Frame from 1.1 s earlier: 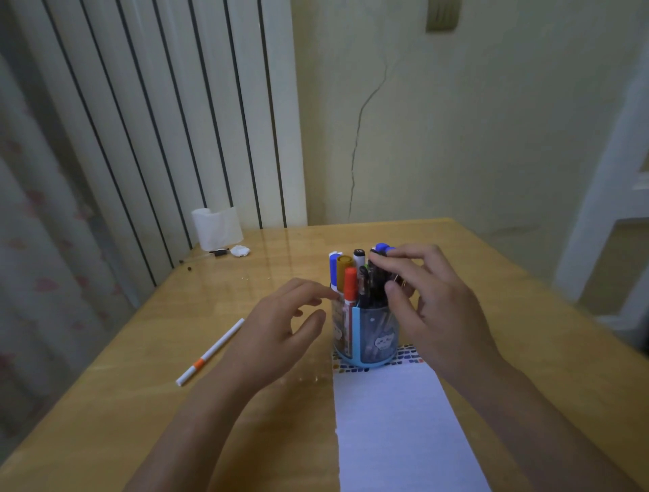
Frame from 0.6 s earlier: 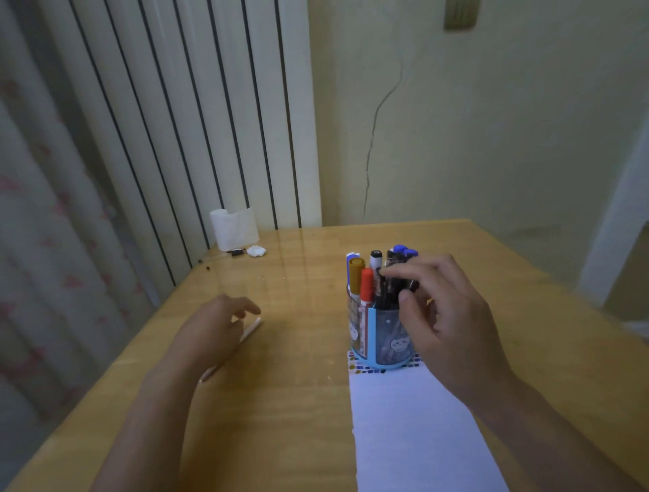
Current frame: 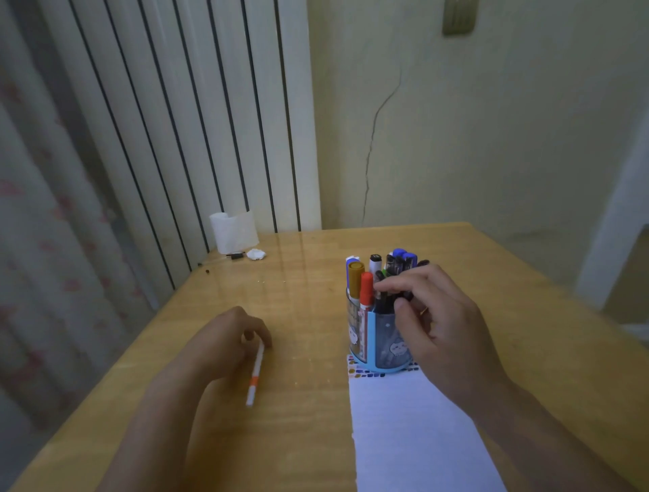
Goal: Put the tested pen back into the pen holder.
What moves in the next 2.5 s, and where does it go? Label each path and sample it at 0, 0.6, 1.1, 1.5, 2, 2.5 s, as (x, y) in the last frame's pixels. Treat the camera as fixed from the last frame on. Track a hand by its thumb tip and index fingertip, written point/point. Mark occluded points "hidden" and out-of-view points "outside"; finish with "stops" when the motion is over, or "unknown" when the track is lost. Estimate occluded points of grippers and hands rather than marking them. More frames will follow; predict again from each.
white pen with orange band: (257, 369) (339, 305) (397, 287) (435, 279) (439, 278) (465, 256)
left hand: (248, 345)/(272, 346) (312, 320)/(317, 314) (346, 310)/(356, 299) (345, 311)/(360, 292) (330, 314)/(346, 294) (333, 311)/(355, 294)
right hand: (403, 301)/(380, 289) (393, 301)/(377, 281) (422, 269)/(419, 256) (461, 248)/(453, 227) (464, 245)/(456, 225) (495, 236)/(496, 212)

